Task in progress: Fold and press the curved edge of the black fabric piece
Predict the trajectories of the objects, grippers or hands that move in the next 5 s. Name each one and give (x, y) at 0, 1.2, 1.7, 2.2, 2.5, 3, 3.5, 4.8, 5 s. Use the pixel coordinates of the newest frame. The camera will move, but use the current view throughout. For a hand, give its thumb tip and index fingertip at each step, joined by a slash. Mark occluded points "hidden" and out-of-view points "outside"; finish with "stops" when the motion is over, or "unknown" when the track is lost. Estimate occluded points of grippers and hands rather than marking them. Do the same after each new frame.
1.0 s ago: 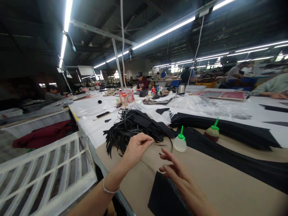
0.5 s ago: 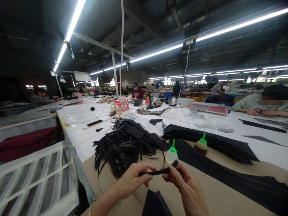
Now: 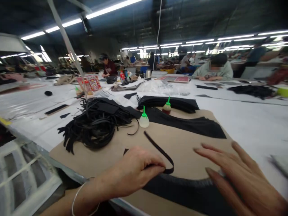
curved black fabric piece: (184, 193) (189, 199) (189, 201) (190, 196) stops
thin black strip: (169, 170) (177, 209) outside (197, 212) (188, 191) (184, 188) (183, 187) (185, 186) (185, 186)
left hand: (163, 166)/(170, 176) (179, 205)/(181, 215) outside (184, 198)/(187, 212) (175, 182)/(178, 189) (171, 179)/(173, 182) (169, 178)/(172, 181) (185, 192)/(193, 193) (195, 202)/(199, 195)

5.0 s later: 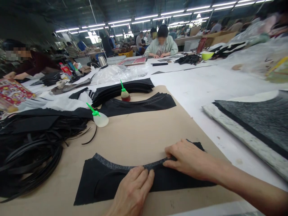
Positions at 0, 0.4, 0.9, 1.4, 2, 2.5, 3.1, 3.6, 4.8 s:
left hand: (149, 185)/(155, 171) (152, 186)/(157, 170) (152, 187)/(160, 172) (152, 185)/(158, 170) (160, 181)/(168, 167) (161, 175)/(172, 162) (163, 171)/(173, 162) (164, 171)/(173, 162) (172, 179)/(173, 162)
right hand: (164, 161)/(171, 162) (175, 161)/(179, 165) (170, 163)/(175, 167) (175, 160)/(177, 167) (173, 159)/(178, 163) (188, 149)/(188, 152) (186, 150)/(188, 152) (188, 145)/(188, 147) (194, 159)/(183, 149)

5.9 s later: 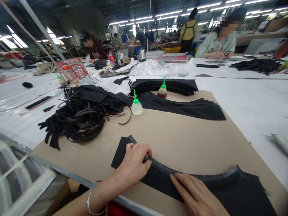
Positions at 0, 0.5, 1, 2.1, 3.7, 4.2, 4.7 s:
thin black strip: (181, 178) (182, 178) (182, 177) (177, 175) (164, 169) stops
left hand: (148, 161)/(151, 160) (146, 157)/(149, 160) (148, 157)/(147, 154) (138, 149)/(138, 146) (131, 139)/(131, 138) (124, 144)/(132, 142) (124, 144)/(131, 143)

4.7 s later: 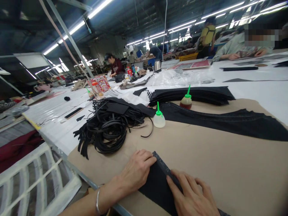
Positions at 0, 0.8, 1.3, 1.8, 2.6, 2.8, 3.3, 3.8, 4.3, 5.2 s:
curved black fabric piece: (209, 211) (206, 213) (205, 211) (203, 209) (201, 206) (200, 204) (199, 203) (199, 203) (201, 207) outside
left hand: (149, 162)/(157, 161) (155, 160)/(158, 162) (152, 155)/(157, 160) (147, 166)/(156, 163) (145, 168)/(155, 162) (143, 167)/(153, 161) (143, 167)/(153, 164) (142, 168)/(153, 164) (142, 168)/(152, 164) (161, 174)/(172, 181)
right hand: (176, 188)/(167, 175) (164, 169)/(159, 167) (167, 176)/(157, 167) (167, 176)/(156, 161) (165, 176)/(154, 161) (165, 173)/(153, 159) (164, 171)/(152, 157) (162, 169)/(150, 159) (162, 161)/(151, 151) (180, 188)/(173, 182)

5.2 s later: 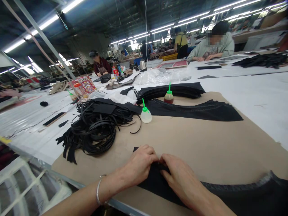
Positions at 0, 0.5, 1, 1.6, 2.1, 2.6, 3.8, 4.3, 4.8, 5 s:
curved black fabric piece: (205, 197) (207, 197) (206, 196) (208, 196) (211, 198) (211, 199) (207, 203) (207, 205) (208, 206) (209, 207)
left hand: (150, 162)/(159, 166) (149, 162)/(162, 166) (148, 161)/(160, 166) (151, 165)/(161, 165) (150, 167)/(161, 167) (152, 168)/(166, 168) (163, 175)/(173, 176) (165, 176)/(177, 180) (167, 185)/(181, 183) (165, 187)/(179, 183)
right hand: (166, 171)/(160, 167) (166, 170)/(161, 170) (166, 169)/(159, 169) (167, 170)/(162, 172) (171, 172)/(165, 176) (172, 174)/(165, 176) (180, 178)/(179, 179) (187, 185)/(183, 183) (189, 186)/(186, 192) (192, 187)/(188, 195)

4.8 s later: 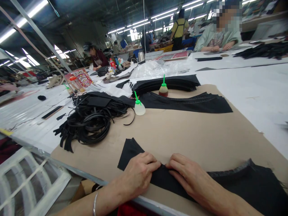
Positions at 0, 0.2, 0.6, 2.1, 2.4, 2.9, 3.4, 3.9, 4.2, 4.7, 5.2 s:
curved black fabric piece: (184, 185) (185, 186) (178, 186) (179, 192) (175, 191) (174, 192) (174, 192) (176, 195) (179, 197) (181, 200) (182, 199)
left hand: (151, 169)/(164, 167) (150, 170)/(163, 167) (147, 164)/(159, 161) (150, 179)/(165, 173) (158, 170)/(168, 166) (163, 178)/(172, 177) (163, 181)/(173, 180) (174, 179)/(186, 185) (177, 194)/(189, 186) (176, 185)/(186, 188) (183, 206)/(197, 192)
right hand: (171, 169)/(167, 174) (173, 171)/(169, 177) (163, 167)/(159, 172) (179, 180)/(177, 183) (179, 180)/(175, 182) (181, 181)/(178, 184) (188, 185)/(185, 186) (190, 187)/(187, 189) (195, 190)/(192, 195) (205, 196)/(201, 202) (208, 194)/(206, 202)

